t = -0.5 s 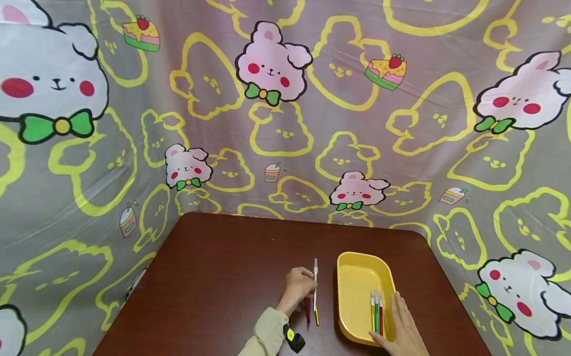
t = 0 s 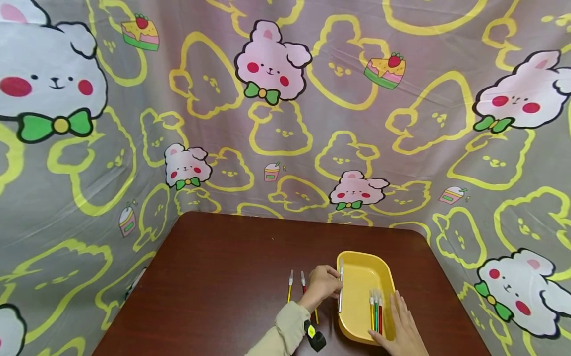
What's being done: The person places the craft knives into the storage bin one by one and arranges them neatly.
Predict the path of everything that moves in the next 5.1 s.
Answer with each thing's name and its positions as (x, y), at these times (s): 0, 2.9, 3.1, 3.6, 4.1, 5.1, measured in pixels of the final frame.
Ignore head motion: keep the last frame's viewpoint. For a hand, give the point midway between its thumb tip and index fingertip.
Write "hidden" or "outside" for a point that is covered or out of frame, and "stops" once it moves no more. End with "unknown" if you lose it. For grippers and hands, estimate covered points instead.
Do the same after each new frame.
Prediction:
silver craft knife: (341, 288) (366, 314) stops
left hand: (341, 285) (365, 308) (365, 307) (355, 294) (331, 292) (297, 291)

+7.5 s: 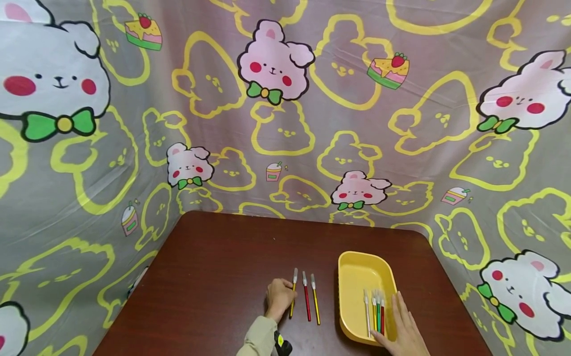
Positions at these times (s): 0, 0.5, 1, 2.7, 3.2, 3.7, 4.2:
gold craft knife: (294, 293) (302, 284) (324, 285) hidden hidden (367, 313) (367, 314)
left hand: (294, 292) (304, 284) (325, 285) unknown

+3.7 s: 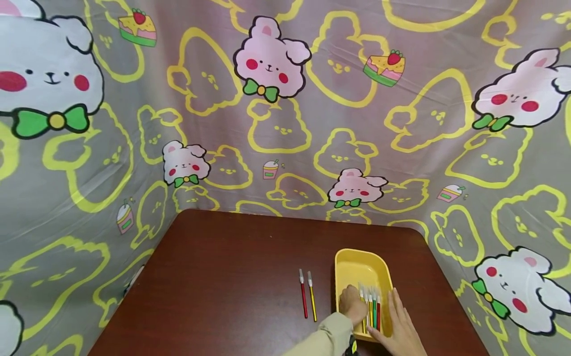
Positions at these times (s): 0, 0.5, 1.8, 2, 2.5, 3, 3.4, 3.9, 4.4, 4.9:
red craft knife: (303, 294) (303, 294) (303, 294) (303, 294) (303, 294) (301, 294) (301, 293) (300, 293) (303, 290) (312, 284)
left hand: (362, 301) (367, 293) (317, 287) (311, 289) (305, 291) (300, 291) (300, 292) (302, 291) (304, 289) (313, 284)

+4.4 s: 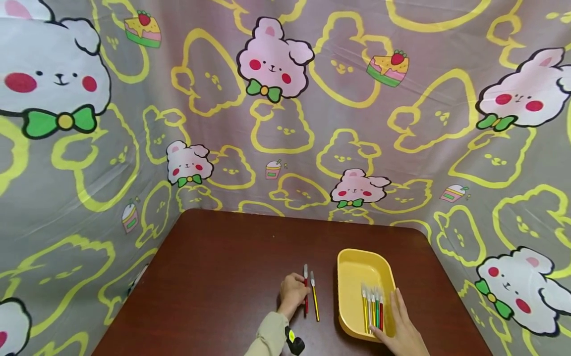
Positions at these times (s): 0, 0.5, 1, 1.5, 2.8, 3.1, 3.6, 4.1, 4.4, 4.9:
red craft knife: (306, 289) (315, 283) (332, 285) (348, 291) hidden hidden hidden (362, 307) stops
left hand: (307, 288) (315, 283) (331, 285) (349, 288) unknown

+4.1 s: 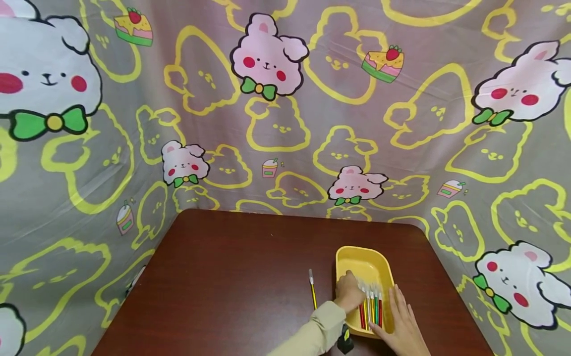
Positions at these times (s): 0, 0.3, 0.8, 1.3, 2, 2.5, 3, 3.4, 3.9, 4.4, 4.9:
gold craft knife: (314, 294) (314, 294) (314, 294) (314, 294) (314, 294) (314, 294) (314, 293) (313, 292) (319, 283) (327, 279) (339, 281)
left hand: (358, 288) (352, 285) (344, 277) (326, 281) (314, 288) (313, 291) (312, 291) (312, 292) (318, 281) (326, 278) (337, 278)

